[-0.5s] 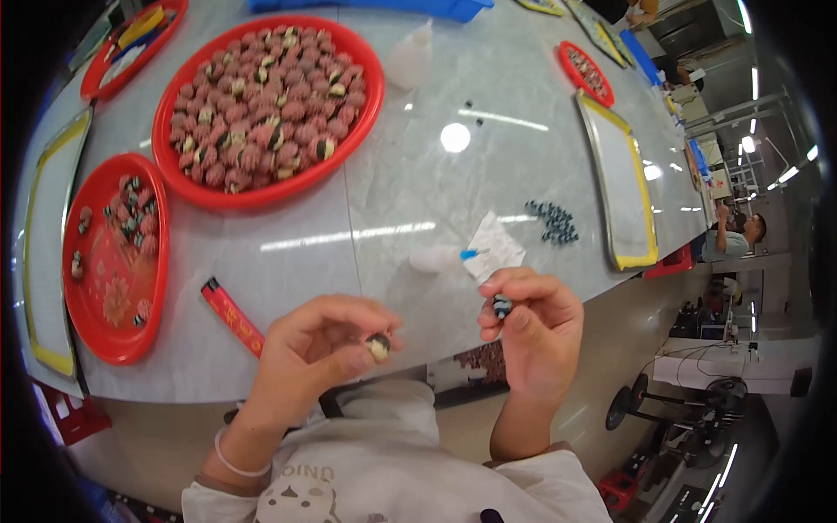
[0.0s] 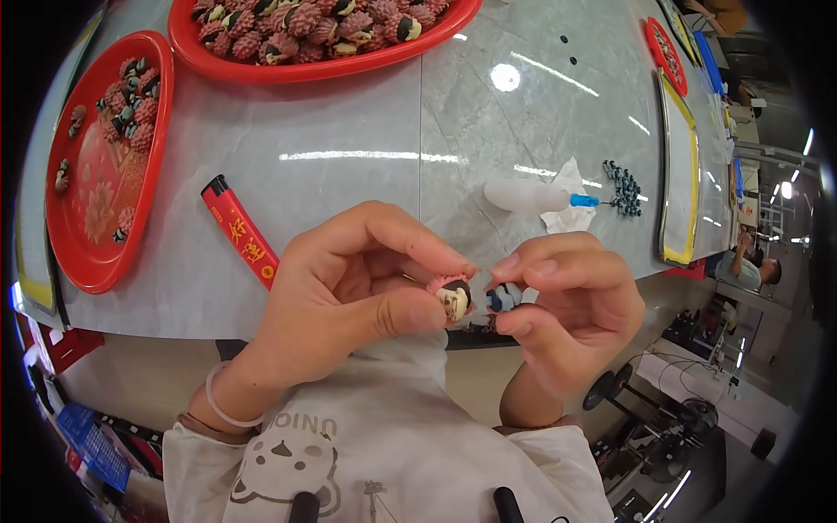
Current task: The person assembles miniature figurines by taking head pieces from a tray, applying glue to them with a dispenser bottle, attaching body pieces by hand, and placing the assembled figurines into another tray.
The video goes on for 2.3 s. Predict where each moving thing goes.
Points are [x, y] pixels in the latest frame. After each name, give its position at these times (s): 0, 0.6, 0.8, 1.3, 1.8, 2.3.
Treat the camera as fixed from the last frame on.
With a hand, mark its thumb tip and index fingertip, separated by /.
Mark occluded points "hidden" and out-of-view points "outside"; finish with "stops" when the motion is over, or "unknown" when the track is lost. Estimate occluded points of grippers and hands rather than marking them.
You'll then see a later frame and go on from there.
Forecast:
pink figurine head with cream face: [451, 298] [448, 287] [440, 272] [47, 149] stops
small blue-grey figurine body: [504, 298] [479, 292] [468, 283] hidden hidden hidden
pink figurine head with cream face: hidden hidden hidden hidden [302, 33] [404, 267]
translucent glue bottle with blue nozzle: [530, 197] [530, 197] [530, 197] [530, 197] [530, 197] [566, 216]
left hand: [436, 317]/[444, 258] [436, 309]/[436, 263] [445, 309]/[440, 244] [183, 65]/[215, 1] [282, 56]/[301, 19] [414, 278]/[399, 233]
right hand: [491, 323]/[533, 276] [460, 302]/[495, 285] [440, 325]/[486, 287] [539, 307]/[546, 276] [577, 258]/[607, 232] [527, 228]/[560, 177]

